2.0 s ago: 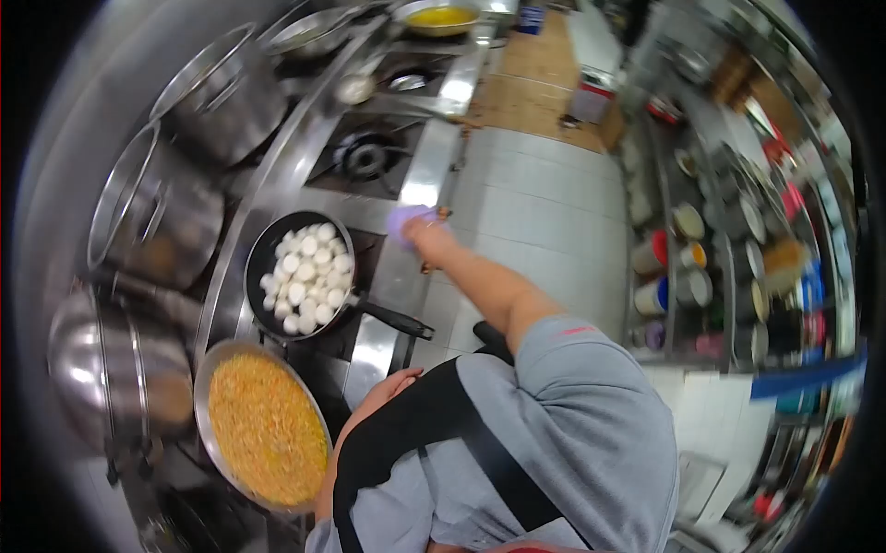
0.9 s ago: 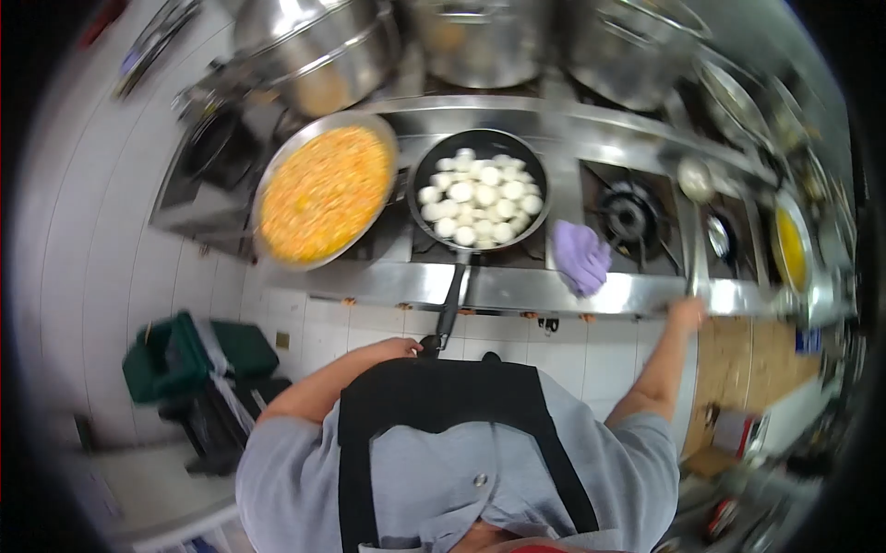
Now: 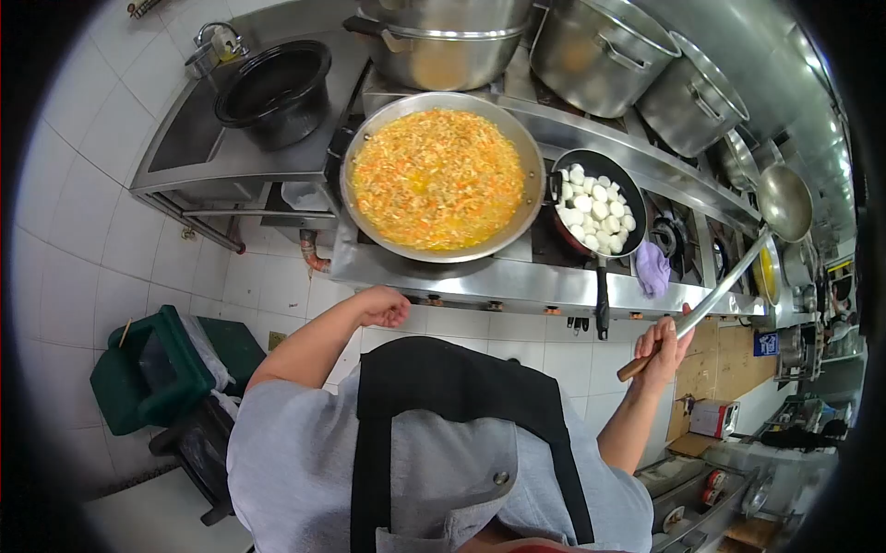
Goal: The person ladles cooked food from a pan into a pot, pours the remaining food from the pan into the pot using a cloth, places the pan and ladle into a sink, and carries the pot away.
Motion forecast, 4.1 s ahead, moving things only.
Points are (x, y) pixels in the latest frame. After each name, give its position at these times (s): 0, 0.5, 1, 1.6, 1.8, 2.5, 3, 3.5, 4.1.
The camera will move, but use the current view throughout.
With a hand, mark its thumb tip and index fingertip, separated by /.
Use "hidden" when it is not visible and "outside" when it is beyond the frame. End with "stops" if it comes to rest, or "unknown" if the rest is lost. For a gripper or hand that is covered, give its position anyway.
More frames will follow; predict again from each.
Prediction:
long metal ladle with wooden handle: (734, 276) (564, 207) (492, 184) (475, 219) (495, 218) (501, 207) (456, 229) (465, 226) (504, 199)
left hand: (405, 303)/(407, 307) (327, 237)/(325, 226) (297, 114)/(296, 91) (282, 118)/(287, 105) (264, 135)/(276, 122) (247, 151)/(258, 134) (238, 153)/(248, 134) (379, 321)/(385, 323) (428, 299)/(439, 301)
right hand: (672, 323)/(683, 305) (514, 322)/(526, 295) (431, 326)/(446, 298) (408, 321)/(433, 302) (442, 308)/(471, 287) (460, 300)/(488, 273) (414, 262)/(413, 254) (419, 287)/(429, 283) (498, 301)/(515, 266)

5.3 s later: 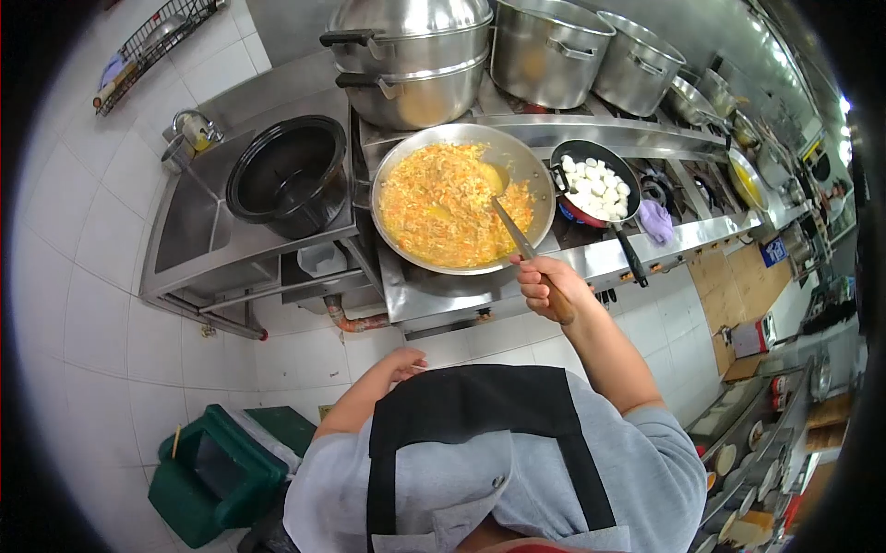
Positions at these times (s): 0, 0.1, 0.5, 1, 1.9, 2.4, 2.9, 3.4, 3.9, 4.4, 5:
long metal ladle with wooden handle: (516, 232) (504, 227) (461, 227) (442, 235) (455, 236) (435, 242) (415, 229) (330, 214) (402, 205) (451, 219) (442, 206)
black pot: (289, 174) (289, 174) (289, 174) (286, 176) (290, 172) (286, 176) (293, 170) (295, 164) (301, 164) stops
left hand: (423, 356)/(422, 360) (394, 342)/(395, 344) (262, 250)/(260, 247) (257, 208)/(252, 207) (258, 205)/(254, 204) (246, 203)/(246, 203) (245, 185)/(243, 184) (251, 178)/(248, 173) (250, 173)/(248, 167) (252, 169)/(251, 162) (254, 164)/(253, 158)
right hand: (526, 262)/(520, 260) (514, 252)/(508, 253) (474, 251)/(464, 252) (474, 267)/(450, 263) (489, 277)/(464, 270) (475, 286)/(447, 278) (457, 284)/(429, 272) (356, 295)/(367, 267) (424, 279)/(418, 258) (461, 264)/(461, 258) (477, 237)/(453, 233)

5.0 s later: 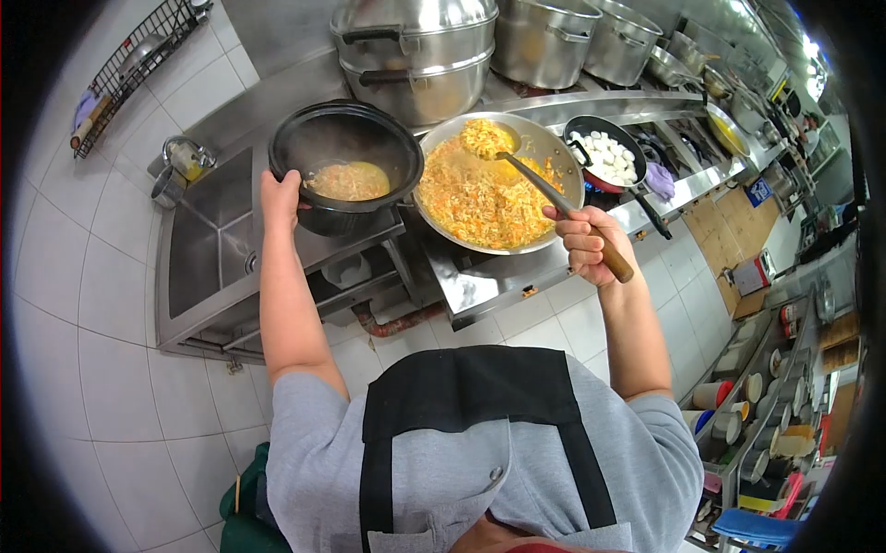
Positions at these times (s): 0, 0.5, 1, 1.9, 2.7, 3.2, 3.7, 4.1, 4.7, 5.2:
long metal ladle with wooden handle: (540, 187) (466, 177) (459, 189) (547, 193) (539, 194) (454, 188) (481, 183) (512, 228) (552, 193) (518, 209)
right hand: (577, 211)/(554, 210) (524, 241)/(497, 232) (516, 284)/(514, 236) (558, 240)/(560, 233) (577, 222)/(555, 225) (505, 246)/(488, 241) (531, 287)/(533, 243) (554, 300)/(558, 266) (567, 255)/(577, 229) (544, 224)/(531, 229)

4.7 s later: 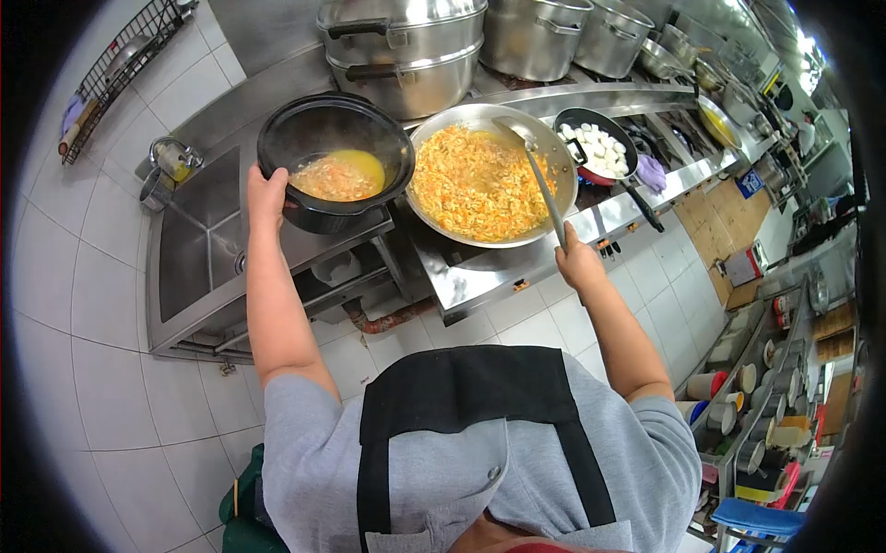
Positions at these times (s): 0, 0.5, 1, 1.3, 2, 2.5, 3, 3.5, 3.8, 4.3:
long metal ladle with wooden handle: (543, 187) (508, 203) (520, 193) (445, 176) (521, 187) (526, 228) (530, 218) (517, 215) (521, 195) (380, 179)
right hand: (559, 250)/(568, 223) (535, 219)/(522, 224) (564, 236)/(538, 231) (506, 251)/(479, 236) (563, 288)/(571, 247) (567, 301)/(569, 265) (534, 265)/(533, 263) (552, 242)/(533, 242) (566, 244)/(539, 236) (438, 262)/(437, 215)

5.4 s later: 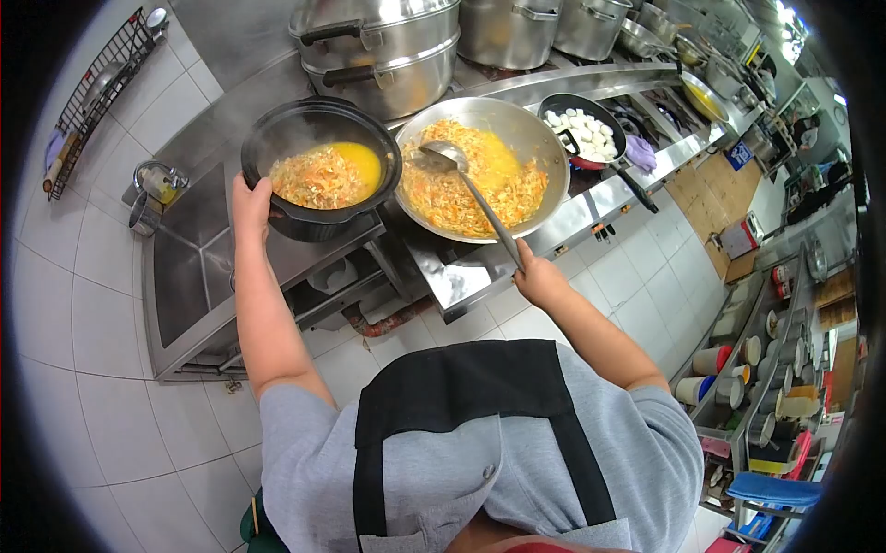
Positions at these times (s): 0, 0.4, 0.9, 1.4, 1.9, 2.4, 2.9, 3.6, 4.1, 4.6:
long metal ladle with wooden handle: (482, 205) (539, 173) (503, 211) (510, 173) (376, 198) (455, 165) (503, 243) (492, 219) (467, 216) (436, 193)
right hand: (520, 273)/(523, 239) (554, 233)/(561, 211) (536, 226)/(518, 232) (566, 226)/(535, 219) (436, 273)/(429, 236) (523, 255)/(502, 230) (564, 325)/(559, 286) (485, 265)/(487, 266) (496, 243)/(476, 243) (479, 281)/(460, 261)

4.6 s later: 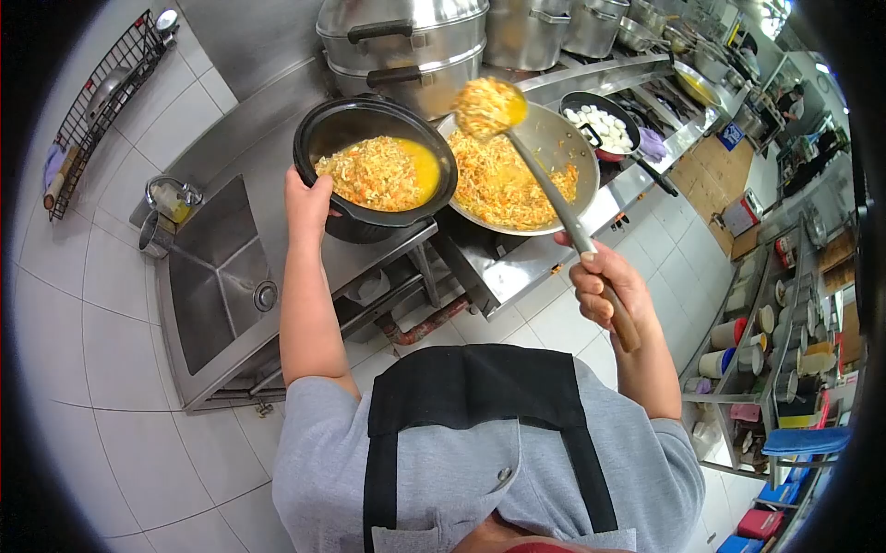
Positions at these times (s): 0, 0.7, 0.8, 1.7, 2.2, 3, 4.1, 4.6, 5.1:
long metal ladle with wooden handle: (540, 180) (522, 173) (546, 198) (544, 190) (538, 197) (426, 185) (527, 215) (551, 180) (540, 184)
black pot: (374, 166) (369, 166) (370, 165) (372, 163) (372, 165) (365, 167) (366, 166) (361, 169) (348, 176)
left hand: (325, 175)/(315, 165) (318, 176)/(309, 167) (319, 176)/(309, 165) (317, 176)/(310, 163) (318, 176)/(308, 164) (313, 180)/(305, 168) (311, 179)/(305, 167) (305, 189)/(301, 178) (295, 210)/(292, 199)
right hand: (590, 256)/(563, 241) (570, 285)/(565, 251) (589, 304)/(587, 268) (549, 235)/(549, 237) (571, 226)/(553, 226) (500, 287)/(494, 242) (544, 235)/(536, 241) (592, 220)/(565, 214) (592, 235)/(563, 225)

